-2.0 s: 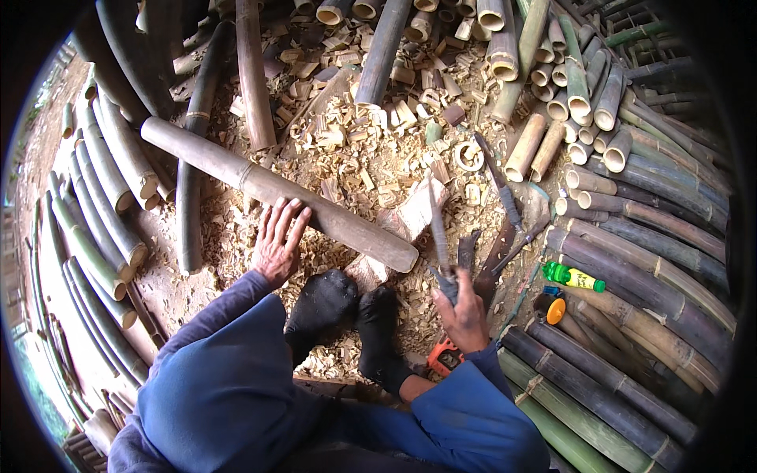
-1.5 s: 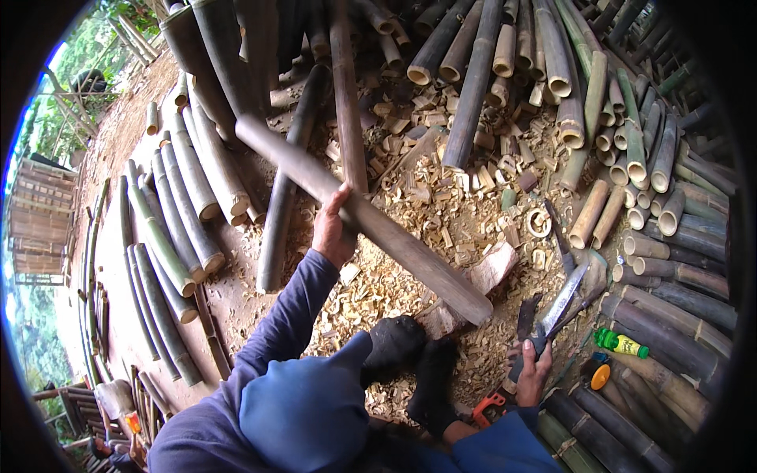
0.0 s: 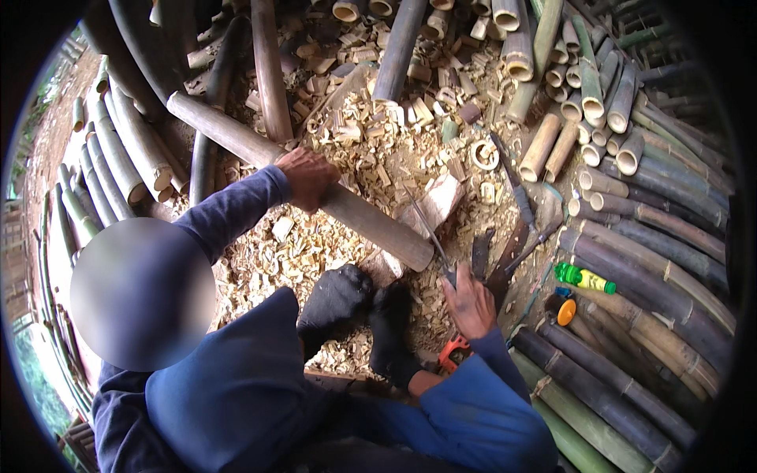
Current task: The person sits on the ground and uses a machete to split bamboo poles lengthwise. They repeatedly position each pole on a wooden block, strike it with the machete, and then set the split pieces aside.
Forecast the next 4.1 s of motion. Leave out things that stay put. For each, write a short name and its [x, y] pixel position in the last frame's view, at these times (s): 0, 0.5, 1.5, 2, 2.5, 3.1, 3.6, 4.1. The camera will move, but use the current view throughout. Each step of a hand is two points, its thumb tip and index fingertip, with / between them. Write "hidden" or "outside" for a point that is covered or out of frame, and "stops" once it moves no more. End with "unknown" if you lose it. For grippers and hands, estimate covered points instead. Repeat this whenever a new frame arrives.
machete with dark handle: [438, 246] [427, 229] [435, 237] [444, 219] [466, 254] [442, 244] [433, 224] [462, 239]
left hand: [309, 195]/[319, 184] [318, 188]/[323, 179] [327, 188]/[337, 173] [322, 185]/[331, 169] [320, 203]/[336, 172] [324, 194]/[330, 184] stops

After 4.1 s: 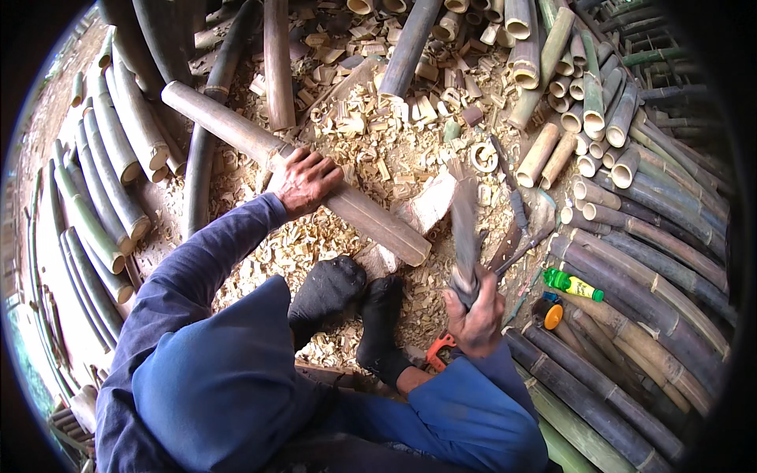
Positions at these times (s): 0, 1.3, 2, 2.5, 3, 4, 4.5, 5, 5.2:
machete with dark handle: [465, 242] [454, 245] [440, 217] [446, 204] [458, 254] [443, 246] [444, 230] [441, 219] [437, 217]
left hand: [330, 187]/[333, 176] [337, 187]/[341, 175] [333, 190]/[341, 174] [317, 202]/[332, 179] [339, 189]/[344, 179] [337, 208]/[356, 178] [322, 202]/[342, 174] [314, 214]/[317, 174] [305, 204]/[294, 190]
right hand: [446, 286]/[469, 270] [442, 286]/[462, 269] [445, 282]/[460, 267] [445, 281]/[467, 260] [442, 281]/[459, 271] [453, 291]/[468, 280] [445, 281]/[461, 272] [444, 268]/[465, 257] [443, 266]/[466, 251]

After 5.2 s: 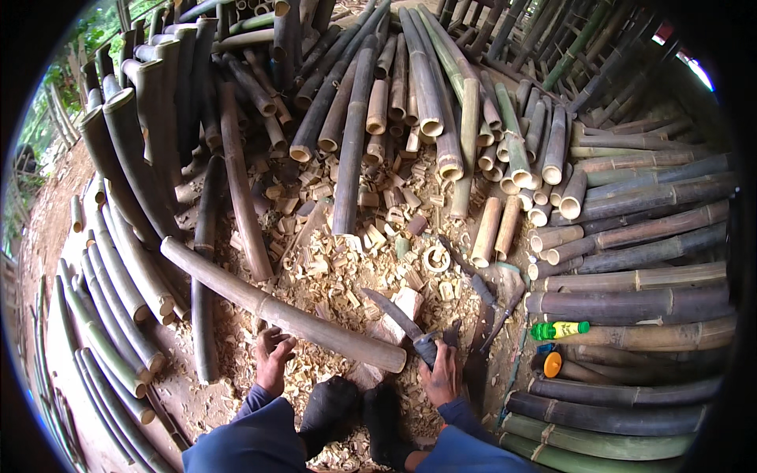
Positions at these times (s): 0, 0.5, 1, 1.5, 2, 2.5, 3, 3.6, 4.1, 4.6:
light brown bamboo pole: [279, 312] [288, 271] [495, 190] [439, 168] [354, 146] stops
dark gray bamboo pole: [354, 134] [354, 134] [354, 134] [354, 134] [354, 134] [347, 136] [318, 229] [283, 283] [285, 300] [284, 302]
machete with dark handle: [405, 323] [406, 324] [406, 324] [406, 324] [406, 324] [406, 324] [406, 324] [406, 324] [412, 323] [429, 326]
left hand: [289, 340]/[278, 330] [313, 298]/[306, 281] [305, 309]/[292, 290] [310, 320]/[296, 300] [311, 324]/[298, 301] [310, 324]/[300, 302] [310, 320]/[289, 296] [252, 278]/[275, 274] [267, 289]/[261, 289] [293, 316]/[310, 299]
right hand: [422, 362]/[438, 343] [376, 387]/[394, 343] [462, 328]/[479, 307] [440, 264]/[442, 255] [407, 175]/[416, 180] [333, 213]/[338, 208] [387, 377]/[383, 344] [381, 400]/[387, 357] [428, 365]/[445, 349] [427, 373]/[441, 355]

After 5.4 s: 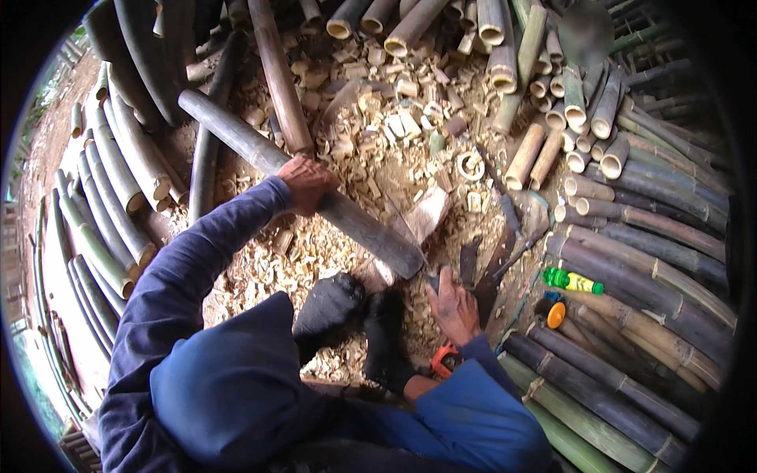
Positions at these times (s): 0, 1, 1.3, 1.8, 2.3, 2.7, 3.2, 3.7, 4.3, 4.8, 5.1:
machete with dark handle: [414, 245] [439, 240] [420, 242] [446, 231] [438, 261] [448, 257] [427, 254] [431, 244] [457, 255] [430, 261] [450, 241]
left hand: [309, 198]/[320, 190] [319, 196]/[327, 187] [322, 195]/[332, 186] [318, 198]/[327, 182] [317, 211]/[327, 197] [330, 201]/[336, 191] [331, 195]/[337, 185] [330, 213]/[345, 189] [321, 207]/[328, 198] [334, 207]/[342, 196] [330, 206]/[333, 194]
right hand: [428, 286]/[444, 274] [430, 292]/[451, 272] [428, 286]/[444, 272] [434, 291]/[451, 273] [432, 293]/[447, 282] [439, 295]/[451, 286] [437, 294]/[449, 289] [443, 290]/[458, 282] [432, 298]/[449, 282] [437, 290]/[450, 284] [435, 291]/[450, 276]

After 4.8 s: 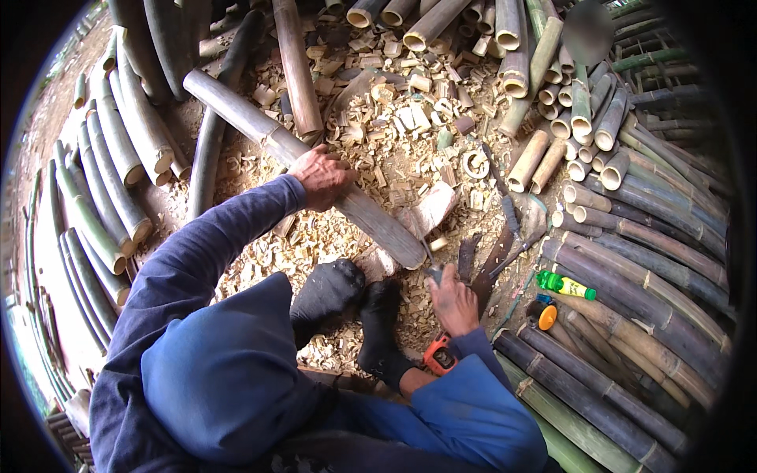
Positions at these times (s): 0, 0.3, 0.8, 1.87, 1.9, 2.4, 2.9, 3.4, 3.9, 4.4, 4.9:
dark gray bamboo pole: [305, 167] [297, 172] [304, 167] [299, 172] [299, 172] [296, 171] [303, 170] [297, 172] [295, 174] [299, 171] [297, 149]
machete with dark handle: [427, 252] [451, 232] [425, 253] [437, 223] [448, 216] [470, 239] [435, 252] [426, 243] [428, 233] [451, 226] [468, 263]
left hand: [335, 192]/[344, 182] [331, 190]/[336, 179] [337, 188]/[346, 175] [335, 193]/[342, 182] [335, 193]/[340, 182] [328, 190]/[340, 174] [325, 201]/[338, 186] [330, 194]/[339, 179] [321, 202]/[338, 179] [320, 221]/[324, 185] [271, 109]/[278, 113]
right hand: [434, 281]/[446, 276] [436, 280]/[451, 266] [427, 280]/[442, 277] [439, 278]/[456, 270] [441, 277]/[459, 269] [443, 281]/[455, 274] [439, 287]/[454, 272] [438, 284]/[449, 277] [439, 287]/[454, 279] [442, 283]/[455, 273] [451, 284]/[453, 279]

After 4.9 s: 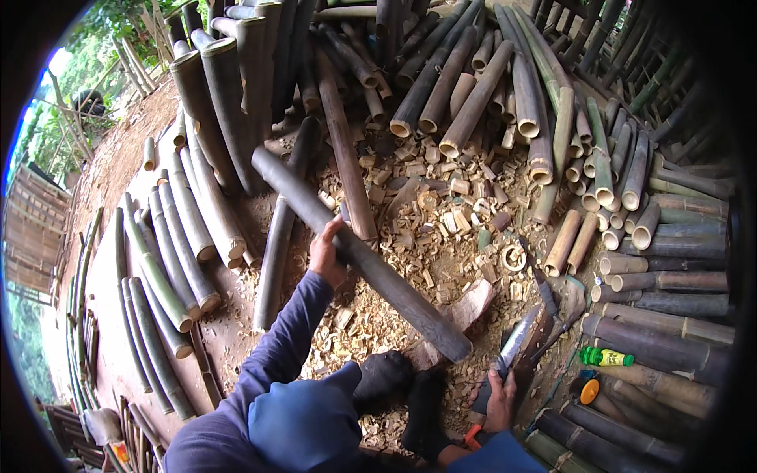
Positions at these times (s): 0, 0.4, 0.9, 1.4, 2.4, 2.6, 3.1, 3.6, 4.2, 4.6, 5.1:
dark gray bamboo pole: [358, 253] [448, 216] [373, 272] [364, 268] [366, 267] stops
machete with dark handle: [509, 352] [528, 344] [503, 352] [479, 334] [463, 332] [475, 341] [467, 344] [468, 324] [472, 353] [471, 342] [462, 328]
left hand: [336, 217]/[342, 219] [454, 243]/[465, 203] [375, 282]/[388, 278] [365, 282]/[378, 274] [378, 279]/[388, 271] [381, 277]/[392, 269] [384, 278]/[395, 267] [385, 279]/[396, 267] [373, 289]/[384, 281] [385, 283]/[393, 276] [383, 281]/[392, 271]
right hand: [492, 372]/[495, 367] [507, 369]/[520, 359] [485, 378]/[489, 377] [467, 375]/[485, 357] [465, 365]/[482, 359] [468, 368]/[484, 357] [469, 371]/[485, 362] [469, 364]/[486, 359] [468, 370]/[483, 361] [472, 369]/[487, 359] [470, 364]/[484, 354]

